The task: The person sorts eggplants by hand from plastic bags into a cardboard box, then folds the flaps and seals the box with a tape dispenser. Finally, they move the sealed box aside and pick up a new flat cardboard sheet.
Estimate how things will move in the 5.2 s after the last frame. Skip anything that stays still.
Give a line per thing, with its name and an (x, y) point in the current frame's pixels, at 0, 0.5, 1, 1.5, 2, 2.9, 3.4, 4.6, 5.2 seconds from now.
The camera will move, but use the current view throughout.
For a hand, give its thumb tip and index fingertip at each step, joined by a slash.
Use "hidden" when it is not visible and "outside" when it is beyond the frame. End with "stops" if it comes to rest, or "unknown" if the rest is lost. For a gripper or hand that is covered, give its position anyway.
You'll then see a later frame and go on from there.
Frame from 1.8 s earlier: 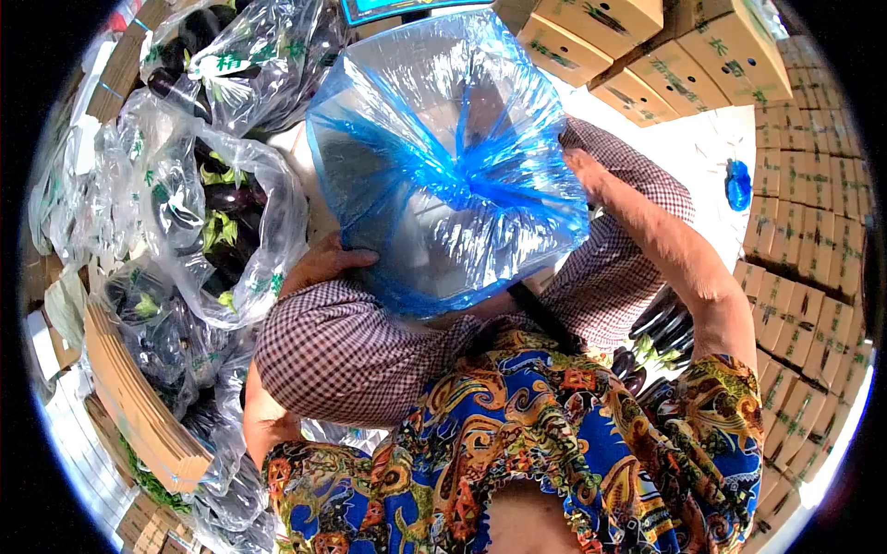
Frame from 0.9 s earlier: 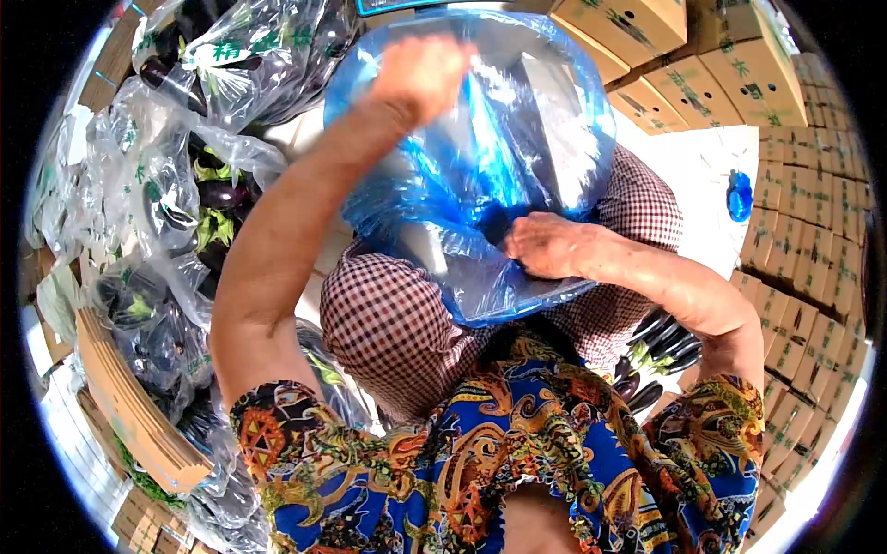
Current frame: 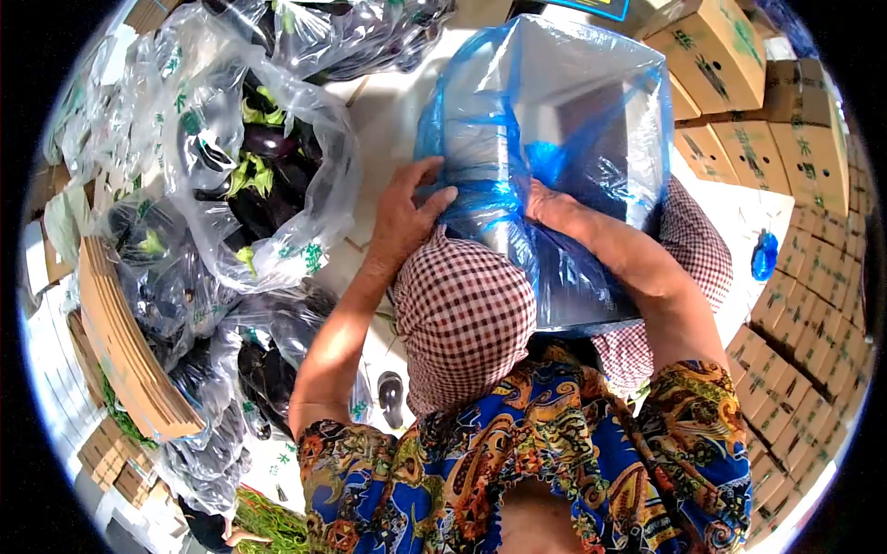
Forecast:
blue plastic liner bag: (547, 173) (579, 176) (565, 164) (551, 169) (561, 166) (591, 283) (591, 283) (564, 169) (555, 168)
open cardboard box: (554, 180) (585, 181) (567, 173) stops
curved dark eggplant: hidden hidden (291, 156) (312, 128) (269, 211) (557, 96) (632, 168) hidden hidden
left hand: (452, 192)/(437, 158) (487, 227)/(493, 192) (274, 178)/(278, 169) (338, 125)/(301, 132) (255, 255)/(249, 225) (499, 237)/(491, 90) (357, 166)/(381, 145) (406, 283)/(387, 274) (387, 282)/(371, 272)
right hand: (502, 217)/(491, 187) (519, 172)/(520, 156) (518, 178)/(516, 162) (480, 206)/(464, 183) (578, 244)/(565, 220) (647, 37)/(561, 20) (640, 135)/(619, 111) (522, 186)/(521, 186) (509, 188)/(512, 200)

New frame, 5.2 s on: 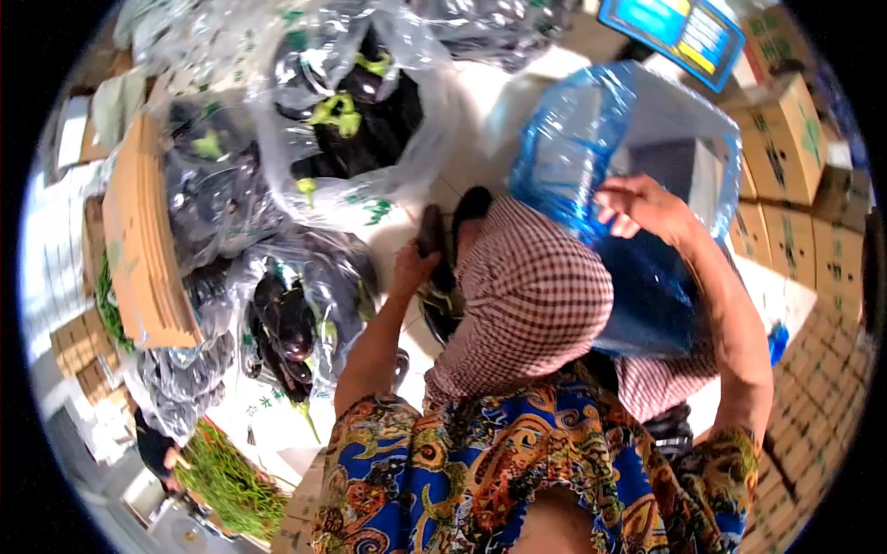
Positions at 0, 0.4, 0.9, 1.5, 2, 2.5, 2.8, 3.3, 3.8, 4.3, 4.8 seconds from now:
clear plastic bag of eggplants: (353, 111) (353, 111) (344, 92) (349, 89) (349, 103) (346, 109) (354, 94) (363, 108) (365, 97) (352, 99) (352, 99)
long dark eggplant: hidden (279, 75) (279, 75) (299, 100) (363, 186) (405, 255) stops
long-stemmed dark eggplant: hidden hidden hidden hidden hidden hidden hidden (344, 144) (336, 142) (475, 55) (681, 142)
left hand: (436, 254)/(421, 241) (368, 131)/(367, 110) (250, 45)/(231, 27) (303, 94)/(295, 93) (341, 210)/(361, 179) (405, 276)/(391, 254) (343, 117)/(338, 109) (328, 132)/(318, 127) (290, 134)/(302, 94) (468, 81)/outside (655, 172)/(698, 154)
right hand: (601, 194)/(598, 206) (498, 147)/(481, 107) (460, 25)/(460, 20) (461, 49)/(460, 36) (476, 85)/(464, 64) (435, 95)/(429, 79) (450, 48)/(460, 42) (476, 79)/(470, 65) (487, 82)/(481, 70) (562, 75)/(537, 52) (733, 131)/(696, 104)

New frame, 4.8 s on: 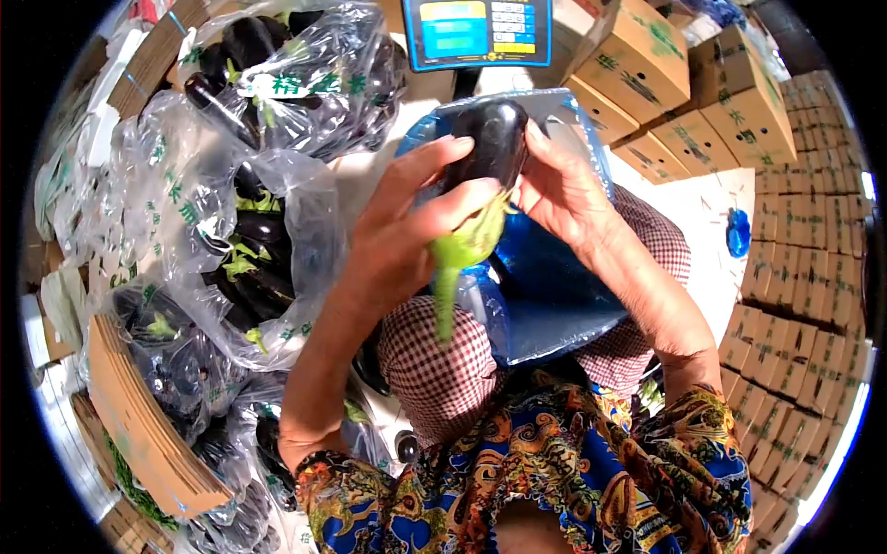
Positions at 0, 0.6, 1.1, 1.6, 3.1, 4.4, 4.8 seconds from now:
clear plastic bag of eggplants: (243, 242) (243, 242) (243, 242) (243, 242) (243, 242) (259, 246) (267, 238)
long-stemmed dark eggplant: (482, 173) (521, 233) (522, 244) (539, 235) hidden hidden hidden
dark purple eggplant: hidden hidden hidden (250, 238) (356, 355) (365, 353) (365, 353)
large glossy eggplant: hidden hidden hidden hidden hidden (297, 213) (274, 246)
left hand: (469, 219)/(488, 184) (513, 210)/(513, 196) (362, 284)/(369, 268) (244, 230)/(233, 240) (378, 364)/(359, 349) (336, 222)/(292, 221) (271, 224)/(279, 229)
right hand: (534, 120)/(492, 118) (513, 246)/(511, 191) (495, 236)/(509, 230) (516, 250)/(524, 227) (311, 249)/(266, 262) (356, 255)/(354, 253) (366, 255)/(365, 252)

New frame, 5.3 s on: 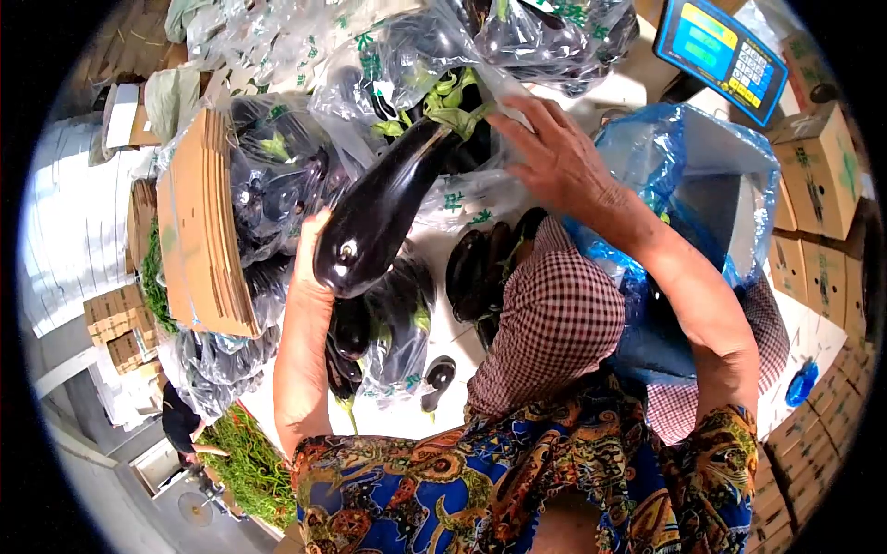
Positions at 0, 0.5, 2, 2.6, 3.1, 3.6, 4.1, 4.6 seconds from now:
clear plastic bag of eggplants: (416, 125) (416, 125) (416, 125) (416, 125) (406, 98) (413, 86) (429, 96) (429, 106)
large glossy eggplant: (388, 201) (502, 121) (652, 213) stops
plump glossy eggplant: hidden hidden hidden hidden hidden (437, 41) (431, 82) (472, 90)
left hand: (321, 201)/(380, 200) (376, 96)/(475, 103) (627, 205)/(612, 194) (444, 138)/(432, 124) (413, 18)/outside (459, 70)/(424, 37) (397, 81)/(413, 73) (444, 159)/(465, 104)
right hand: (518, 161)/(491, 120) (589, 233)/(571, 126) (639, 244)/(643, 246) (630, 226)/(640, 233) (459, 118)/(474, 98) (513, 47)/(508, 42) (538, 57)/(528, 49) (564, 86)/(563, 63)

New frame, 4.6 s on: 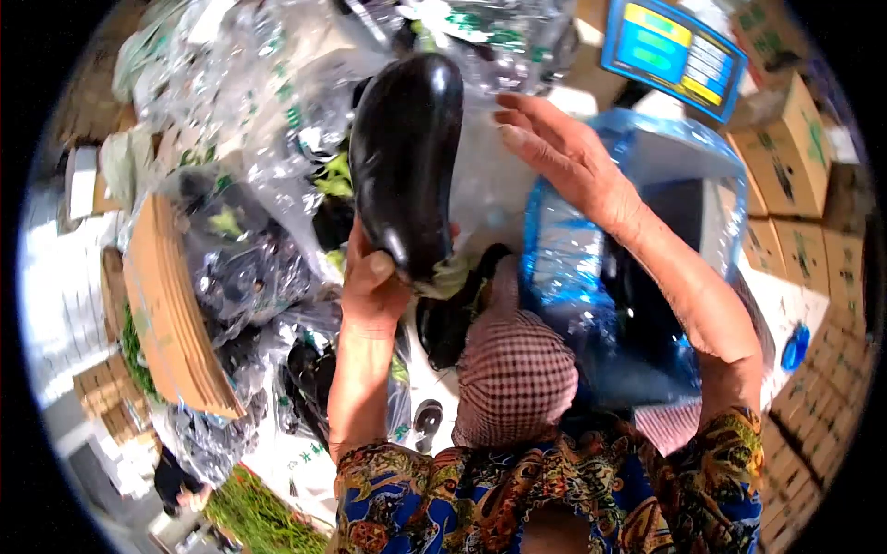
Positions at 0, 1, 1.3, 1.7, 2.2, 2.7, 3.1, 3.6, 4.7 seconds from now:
plump glossy eggplant: (406, 166) (676, 256) (681, 253) (664, 262) (669, 242) (649, 246) (647, 250) (649, 246) hidden
left hand: (387, 259)/(403, 175) (651, 263)/(654, 234) (665, 248)/(671, 226) (650, 225)/(675, 225) (660, 233)/(655, 202) (579, 218)/(585, 200) (547, 224)/(549, 207) (531, 262)/(526, 255) (442, 265)/(446, 249)
right hand: (506, 141)/(503, 109) (722, 237)/(681, 215) (716, 258)/(690, 218) (729, 272)/(722, 245) (653, 265)/(698, 213) (638, 237)/(664, 207) (641, 273)/(659, 219) (632, 266)/(652, 208) (513, 237)/(467, 204)

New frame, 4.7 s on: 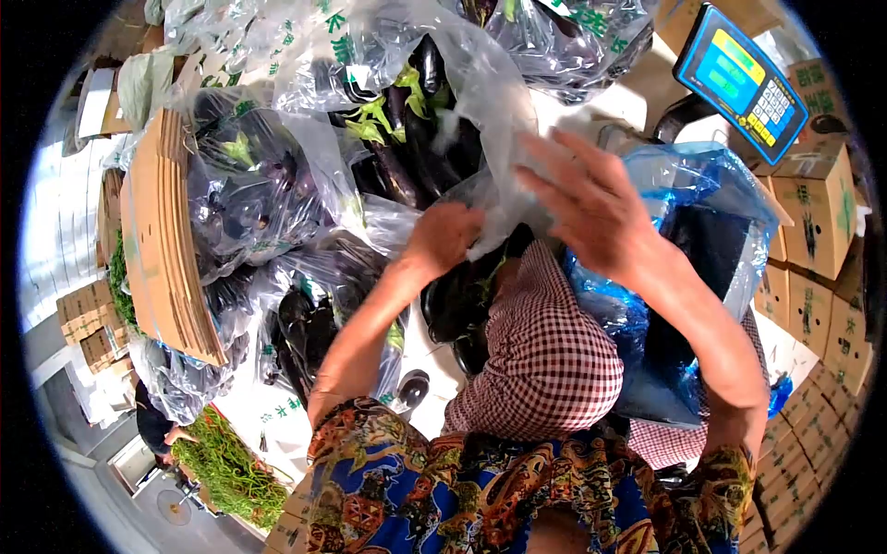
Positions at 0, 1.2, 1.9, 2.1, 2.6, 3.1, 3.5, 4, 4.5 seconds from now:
clear plastic bag of eggplants: (409, 132) (425, 136) (454, 123) stops
long green-capped eggplant: hidden (403, 132) (665, 203) (723, 269) (714, 309) (689, 290) (690, 272) (703, 270) (708, 279)
left hand: (469, 234)/(476, 218) (397, 124)/(373, 94) (684, 125)/(652, 96) (764, 216)/(737, 180) (757, 279)/(733, 257) (719, 265)/(704, 249) (692, 251)/(678, 242) (497, 139)/(490, 140) (383, 219)/(380, 219)
right hand: (566, 222)/(530, 175) (537, 218)/(537, 211) (683, 266)/(661, 187) (713, 308)/(718, 251) (714, 339)/(702, 283) (681, 306)/(694, 277) (670, 317)/(672, 294) (677, 334)/(672, 306) (674, 336)/(672, 304)

